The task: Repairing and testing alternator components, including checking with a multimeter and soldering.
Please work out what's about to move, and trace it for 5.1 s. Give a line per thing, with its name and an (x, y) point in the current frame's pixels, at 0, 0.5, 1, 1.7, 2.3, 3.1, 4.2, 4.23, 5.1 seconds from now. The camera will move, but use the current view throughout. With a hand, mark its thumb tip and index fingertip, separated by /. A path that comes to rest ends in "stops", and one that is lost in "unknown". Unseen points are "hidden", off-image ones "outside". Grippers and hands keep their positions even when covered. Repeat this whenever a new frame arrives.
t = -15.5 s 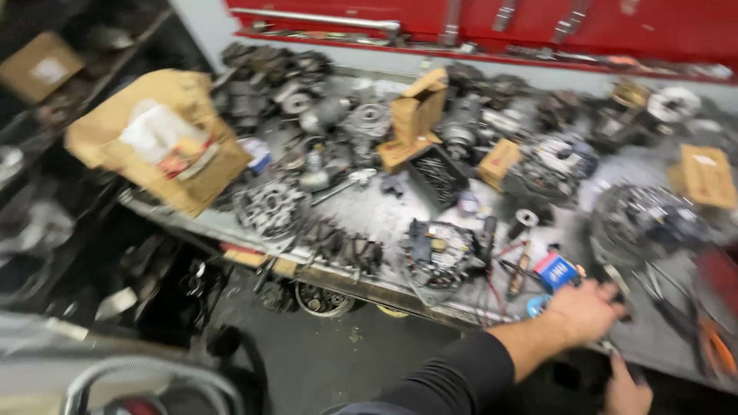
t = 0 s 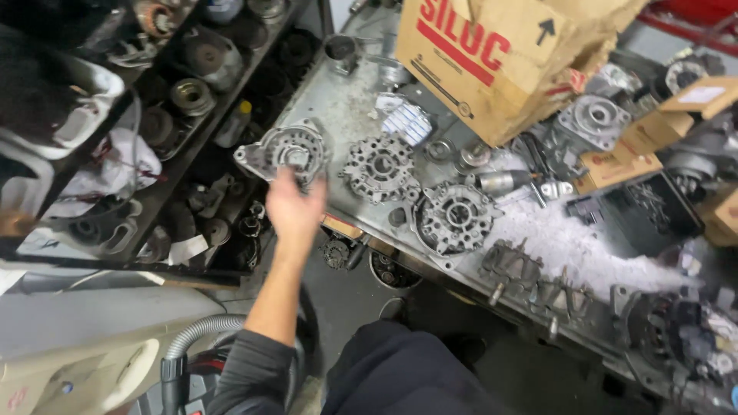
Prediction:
silver alternator front housing: (291, 154) (291, 154) (291, 154) (289, 163) (508, 361) outside outside outside outside
left hand: (327, 181)/(305, 170) (425, 235)/(419, 209) (304, 190)/(290, 191) (272, 180)/(264, 189) (468, 341)/(468, 336) outside/(655, 406) (684, 407)/outside (680, 405)/outside outside

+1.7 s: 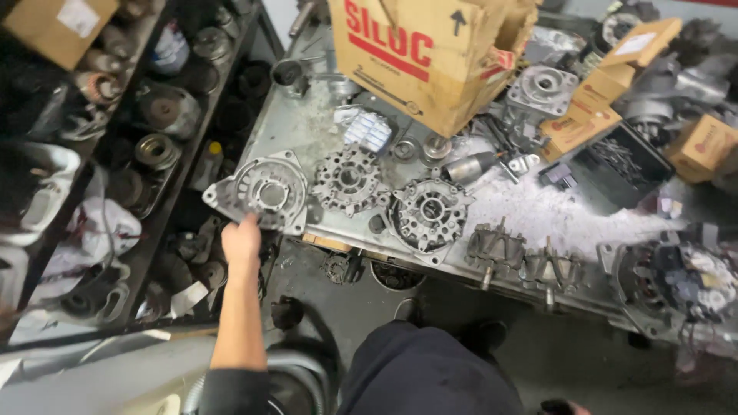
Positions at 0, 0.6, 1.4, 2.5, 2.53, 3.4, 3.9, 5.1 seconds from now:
silver alternator front housing: (266, 194) (517, 338) (659, 404) outside outside outside outside outside
left hand: (253, 213)/(248, 224) (471, 328)/(473, 323) (710, 382)/(663, 352) (697, 346)/outside (693, 345)/outside outside outside outside
right hand: (539, 413)/(543, 401) (554, 363)/(541, 349) outside/(609, 400) outside outside outside outside outside

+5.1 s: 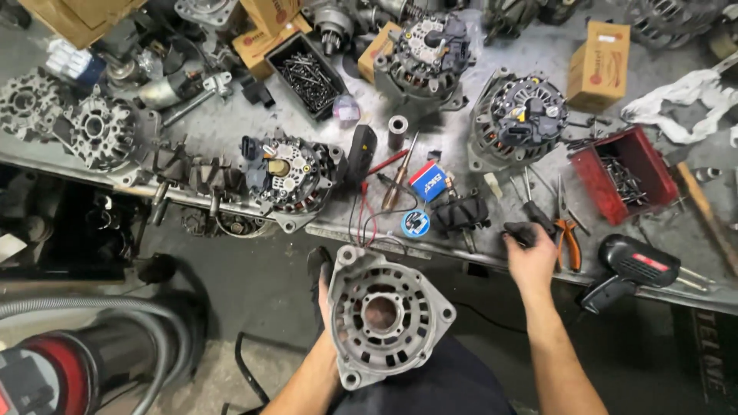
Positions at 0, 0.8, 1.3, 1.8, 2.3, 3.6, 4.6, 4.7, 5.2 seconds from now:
silver alternator front housing: (385, 315) (362, 299) (279, 283) (247, 222) (121, 154) (222, 111) stops
large SILOC cardboard box: (75, 16) (75, 16) (75, 16) (75, 16) (75, 16) (75, 16) outside outside outside
left hand: (323, 260)/(375, 257) (333, 301)/(375, 305) (272, 292)/(300, 273) (167, 220)/(212, 202) (109, 186)/(123, 169) outside outside outside outside
right hand: (508, 235)/(514, 227) (574, 214)/(615, 194) (413, 247)/(411, 233) (287, 246)/(308, 207) (192, 227)/(214, 196) unknown

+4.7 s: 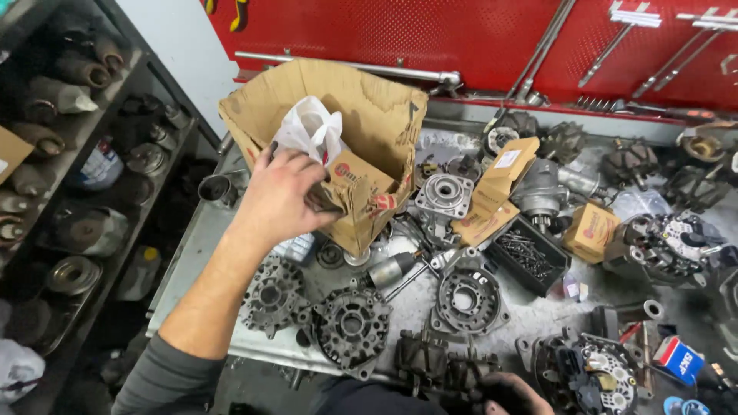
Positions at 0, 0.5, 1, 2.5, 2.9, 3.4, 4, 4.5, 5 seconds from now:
large SILOC cardboard box: (329, 148) (329, 144) (340, 156) (311, 136) stops
white plastic bag: (309, 130) (309, 130) (330, 147) (339, 146) (366, 101) (417, 164) (378, 179) (379, 126) (358, 120)
left hand: (331, 220)/(323, 178) (309, 245)/(318, 211) (303, 155)/(309, 149) (360, 124)/(361, 88) (349, 86)/(334, 71) (379, 164)/(389, 135) (356, 147)/(350, 121) (363, 97)/(347, 77) (361, 51)/(376, 42)
right hand: (487, 401)/(487, 380) (353, 262)/(388, 186) (354, 247)/(377, 205) (355, 127)/(361, 109) (423, 74)/(418, 51) (423, 136)/(424, 139) (400, 276)/(419, 267) (455, 166)/(461, 154) (357, 156)/(371, 105)

